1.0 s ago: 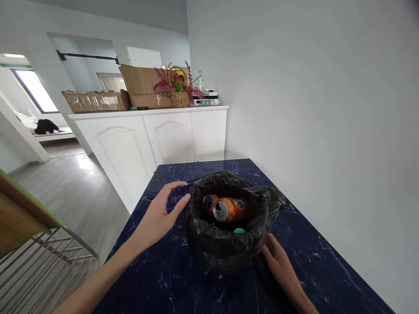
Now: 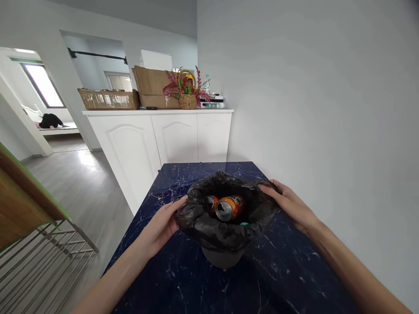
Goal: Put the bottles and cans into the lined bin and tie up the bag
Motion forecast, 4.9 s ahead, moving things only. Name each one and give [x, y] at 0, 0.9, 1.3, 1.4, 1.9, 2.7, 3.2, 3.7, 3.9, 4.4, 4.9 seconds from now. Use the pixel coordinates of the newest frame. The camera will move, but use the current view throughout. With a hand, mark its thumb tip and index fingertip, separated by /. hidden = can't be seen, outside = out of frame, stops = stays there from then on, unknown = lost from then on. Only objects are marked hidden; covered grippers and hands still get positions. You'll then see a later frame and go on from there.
translucent black trash bag: [226, 216] [226, 185] [226, 201] [225, 207] [222, 207] [230, 180] [239, 170] [201, 150] hidden outside outside
right hand: [258, 185]/[260, 190] [295, 162]/[313, 172] [322, 198]/[331, 206] [326, 205]/[322, 211] [271, 208]/[263, 192] [252, 153]/[251, 151] [262, 111]/[266, 115] unknown

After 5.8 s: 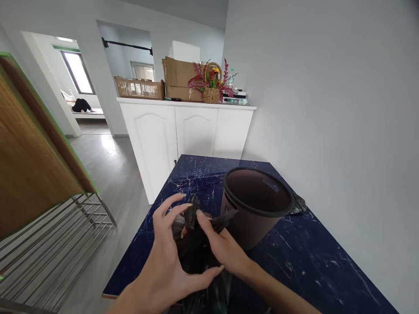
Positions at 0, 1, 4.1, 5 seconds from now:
translucent black trash bag: [200, 251] [212, 250] [321, 233] [321, 233]
black trash bag: [298, 205] [298, 205] [298, 205] [253, 294]
left hand: [212, 256]/[196, 210] [204, 218]/[214, 225] [210, 238]/[209, 239] [242, 268]/[242, 278]
right hand: [197, 213]/[180, 231] [227, 231]/[213, 210] [266, 235]/[256, 216] [332, 303]/[308, 267]

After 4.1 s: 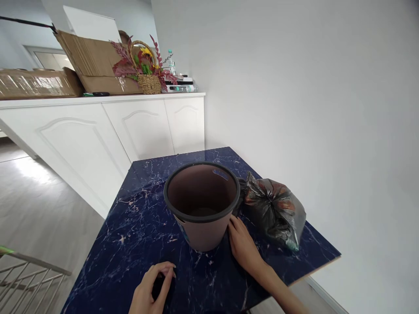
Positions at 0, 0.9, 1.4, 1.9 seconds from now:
black trash bag: [241, 195] outside outside outside
left hand: [172, 271]/[174, 269] outside outside [200, 311]/[199, 297]
right hand: [234, 233]/[221, 216] [293, 309]/[269, 266] outside [295, 304]/[294, 313]

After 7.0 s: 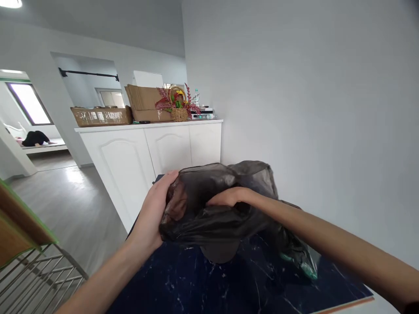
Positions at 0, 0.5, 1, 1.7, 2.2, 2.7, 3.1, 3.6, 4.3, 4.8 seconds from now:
black trash bag: [216, 202] [214, 195] [220, 211] [222, 210] [219, 207] [218, 205] [216, 201] [217, 204] [212, 199] [239, 179]
small mauve plastic bin: [219, 249] [219, 249] [219, 249] [219, 249] [219, 249] [219, 249] [219, 249] [219, 249] [209, 214] [237, 192]
left hand: [182, 170]/[168, 204] [169, 160]/[167, 175] unknown
right hand: [202, 194]/[204, 188] [226, 174]/[219, 179] [240, 187]/[237, 198] [243, 251]/[243, 257] [229, 236]/[239, 237] [229, 234]/[234, 245] [224, 224]/[226, 241] [221, 241]/[225, 258] [218, 206]/[220, 207] [242, 179]/[244, 175]

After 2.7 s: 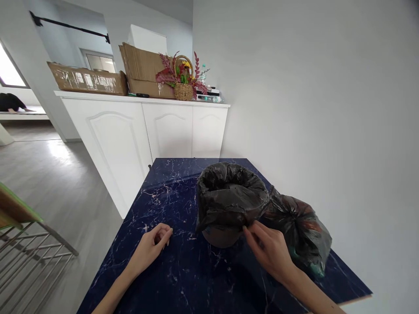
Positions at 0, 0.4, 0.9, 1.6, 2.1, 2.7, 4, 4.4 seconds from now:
translucent black trash bag: [299, 231] [299, 231] [299, 231] [299, 231] [299, 231] [300, 233] [238, 237] [228, 242]
black trash bag: [230, 196] [229, 192] [227, 195] [226, 190] [249, 169] [270, 167] stops
small mauve plastic bin: [226, 218] [226, 218] [226, 218] [223, 206] [246, 183] [264, 179] stops
left hand: [173, 230]/[173, 235] [173, 229]/[173, 235] [172, 229]/[172, 235] [172, 232]/[172, 238] [172, 232]/[172, 239] [174, 230]/[172, 236] [227, 241]/[227, 241] [223, 237]/[217, 237]
right hand: [244, 230]/[248, 241] [241, 219]/[239, 236] [232, 236]/[234, 252] [234, 198]/[234, 199] [254, 170]/[255, 166] [285, 197]/[286, 196] [239, 278]/[239, 251] [233, 264]/[236, 274]

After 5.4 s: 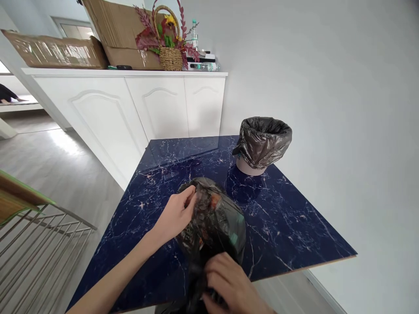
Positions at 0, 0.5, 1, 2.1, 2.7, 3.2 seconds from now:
orange soda can: hidden hidden [180, 223] [185, 227] [123, 189] [130, 190]
translucent black trash bag: [211, 225] [205, 226] [195, 233] [213, 224] [202, 227] [205, 231]
left hand: [199, 193]/[198, 204] [182, 240]/[192, 236] [153, 249]/[163, 242] [182, 244]/[183, 213] [136, 192]/[123, 187] [142, 196]/[127, 187]
right hand: [202, 289]/[201, 293] [206, 265]/[197, 280] [198, 265]/[187, 253] [234, 230]/[237, 202] [232, 232]/[241, 205] [230, 261]/[219, 255]

